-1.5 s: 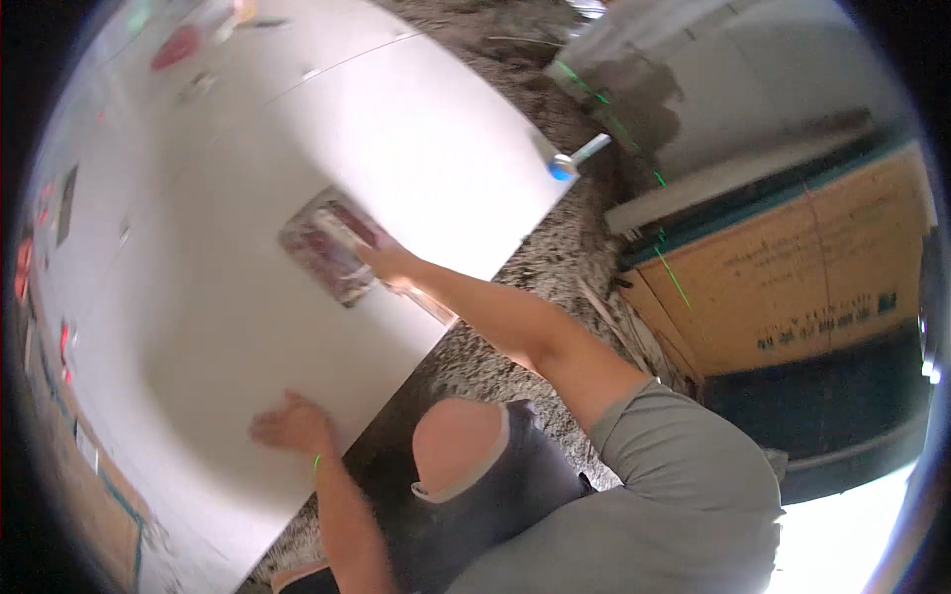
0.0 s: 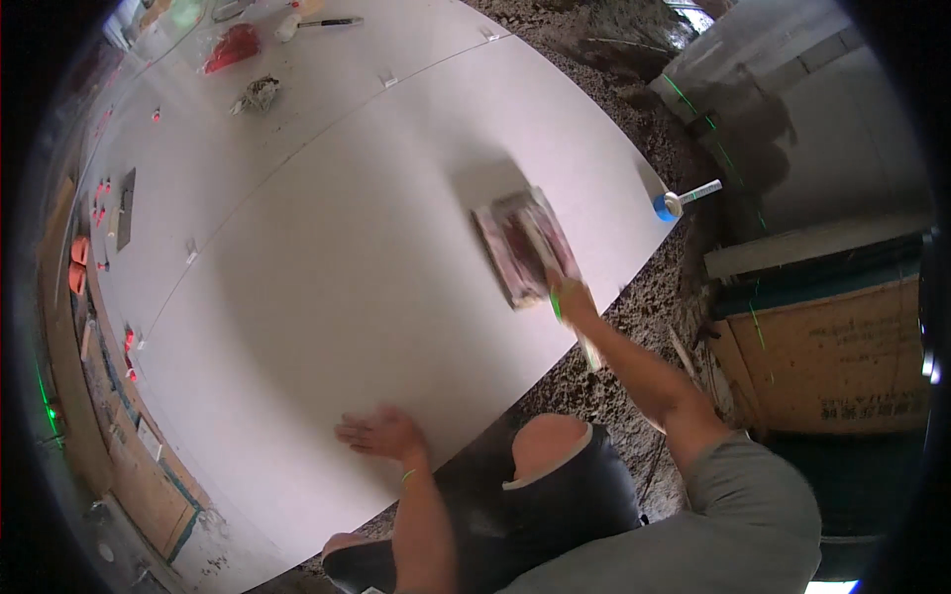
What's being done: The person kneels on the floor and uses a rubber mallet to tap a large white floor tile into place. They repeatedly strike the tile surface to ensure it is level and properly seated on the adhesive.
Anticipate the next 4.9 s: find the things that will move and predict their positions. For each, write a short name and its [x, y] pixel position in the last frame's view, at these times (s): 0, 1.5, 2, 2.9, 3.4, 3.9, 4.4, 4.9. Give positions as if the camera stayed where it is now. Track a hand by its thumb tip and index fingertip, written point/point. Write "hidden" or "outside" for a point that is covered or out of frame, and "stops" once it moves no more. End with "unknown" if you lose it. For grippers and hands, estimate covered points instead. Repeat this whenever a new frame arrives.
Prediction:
red rubber tile beater with white handle: [530, 252] [551, 176] [536, 127] [528, 164] [646, 159] [571, 198] [568, 205] [548, 191]
left hand: [377, 406]/[342, 418] [377, 287]/[336, 292] [381, 290]/[340, 292] [378, 291]/[338, 290] [368, 287]/[329, 291] [365, 301]/[328, 299] [364, 204]/[321, 183] [379, 141]/[346, 126]
right hand: [549, 268]/[555, 270] [569, 184]/[570, 194] [559, 129]/[562, 135] [529, 182]/[529, 203] [640, 207]/[632, 228] [569, 230]/[561, 245] [592, 251]/[587, 281] [582, 242]/[585, 266]

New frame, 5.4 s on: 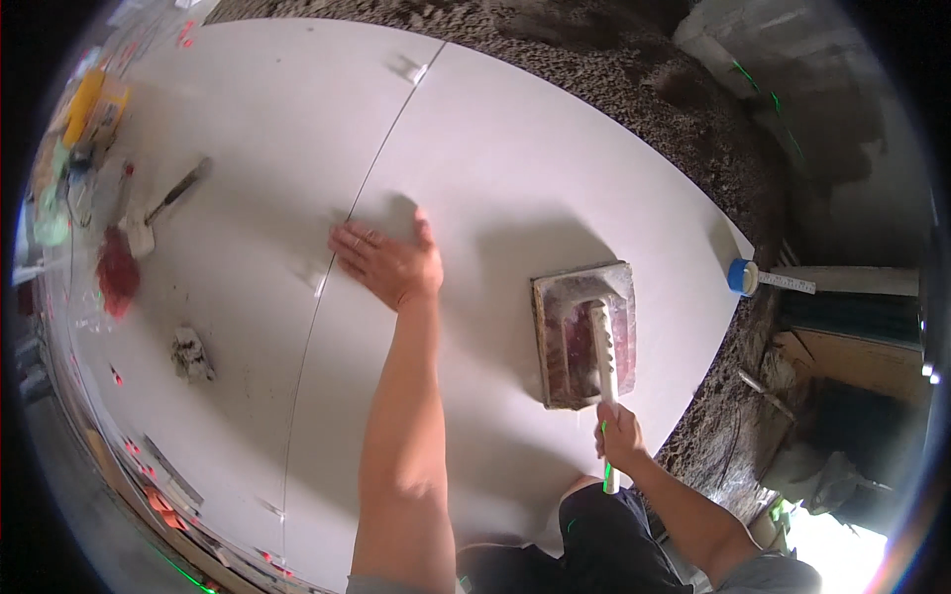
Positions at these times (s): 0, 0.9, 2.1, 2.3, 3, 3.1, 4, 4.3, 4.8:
red rubber tile beater with white handle: [590, 342] [809, 210] [605, 324] [581, 375] stops
left hand: [412, 214]/[338, 224] [406, 226]/[335, 230] [382, 228]/[321, 230] [383, 226]/[319, 226] [384, 227]/[317, 229] [385, 230]/[319, 227] [497, 451]/[461, 462] [511, 469]/[481, 487] [514, 462]/[485, 470]
right hand: [594, 400]/[594, 419] [804, 321]/[760, 351] [634, 359]/[627, 375] [676, 254]/[694, 245] [655, 247]/[681, 228] [652, 267]/[683, 237] [639, 272]/[681, 231] [633, 273]/[674, 231] [704, 367]/[697, 359]

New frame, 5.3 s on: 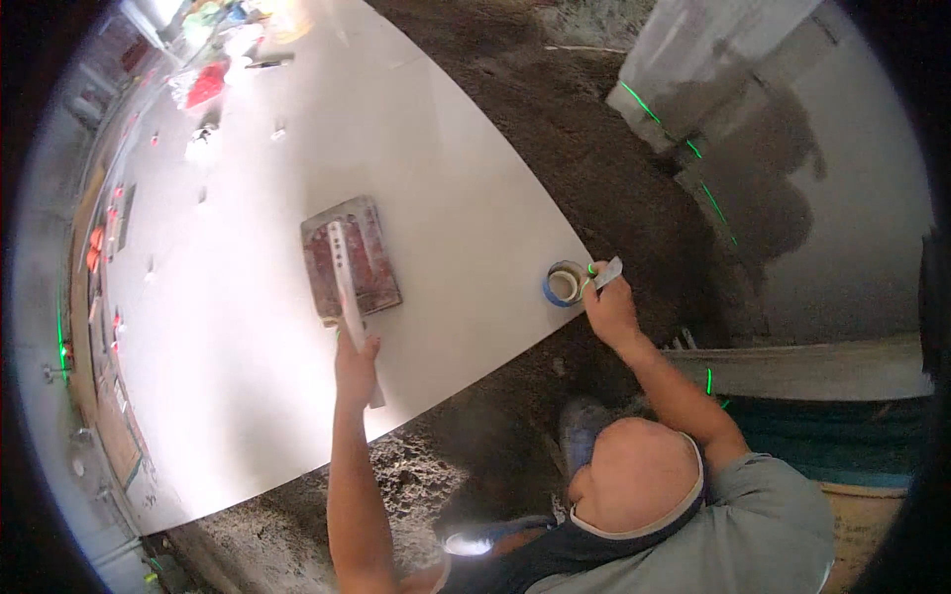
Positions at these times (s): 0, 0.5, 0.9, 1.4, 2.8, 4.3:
red rubber tile beater with white handle: [351, 270] [374, 284] [381, 288] stops
ruler gauge with blue cylindrical base: [569, 282] [522, 189] [513, 183] stops
left hand: [373, 338]/[351, 317] [439, 351]/[404, 332] [288, 392]/[268, 399] [278, 418]/[252, 421] stops
right hand: [582, 278]/[589, 271] [540, 170]/[555, 167] [565, 241]/[573, 214] [560, 253]/[567, 218] [549, 242]/[553, 207] [556, 244]/[558, 208]

